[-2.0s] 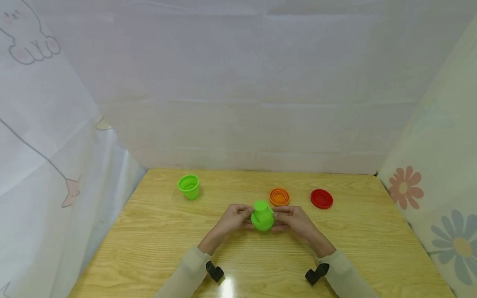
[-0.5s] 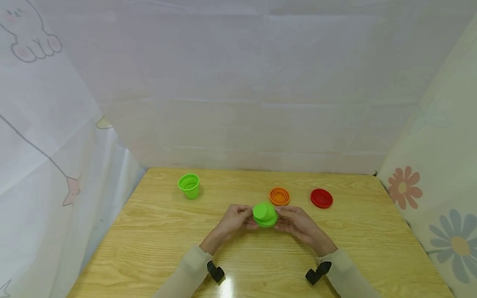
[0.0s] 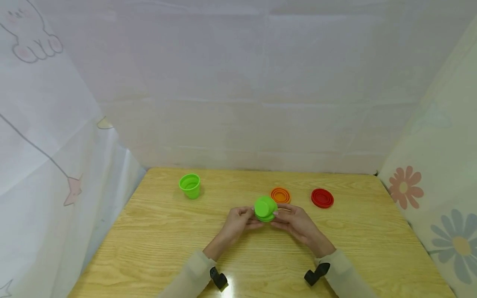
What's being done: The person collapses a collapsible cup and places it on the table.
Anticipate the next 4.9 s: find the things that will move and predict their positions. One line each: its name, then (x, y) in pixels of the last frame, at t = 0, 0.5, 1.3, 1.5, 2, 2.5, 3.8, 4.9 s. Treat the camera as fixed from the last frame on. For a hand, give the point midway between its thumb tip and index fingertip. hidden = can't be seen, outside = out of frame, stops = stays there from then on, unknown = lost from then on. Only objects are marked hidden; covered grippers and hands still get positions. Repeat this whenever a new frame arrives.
green collapsible cup: (265, 209) (265, 218) (266, 218) (265, 219) (265, 221) (265, 222) (269, 222) (269, 223)

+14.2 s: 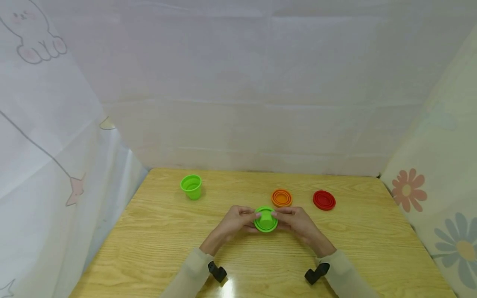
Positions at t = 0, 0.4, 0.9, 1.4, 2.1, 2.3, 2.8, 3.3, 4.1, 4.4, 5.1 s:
left hand: (256, 216) (256, 217) (258, 216) (257, 216) (256, 218) (256, 219) (252, 217) (250, 216) (248, 212) (250, 214) (246, 217)

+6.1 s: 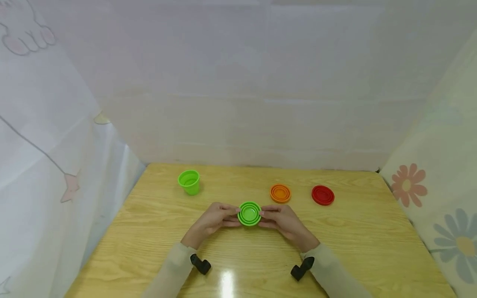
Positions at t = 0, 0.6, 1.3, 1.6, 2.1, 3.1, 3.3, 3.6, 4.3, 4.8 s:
green collapsible cup: (250, 214) (240, 198) (236, 192) stops
left hand: (236, 212) (227, 196) (221, 190) (220, 190) (220, 190) (199, 174) (185, 171) (176, 178) (177, 182) (177, 182)
right hand: (254, 212) (244, 196) (237, 189) (237, 189) (236, 190) (212, 179) (201, 181) (193, 180) (189, 182) (187, 182)

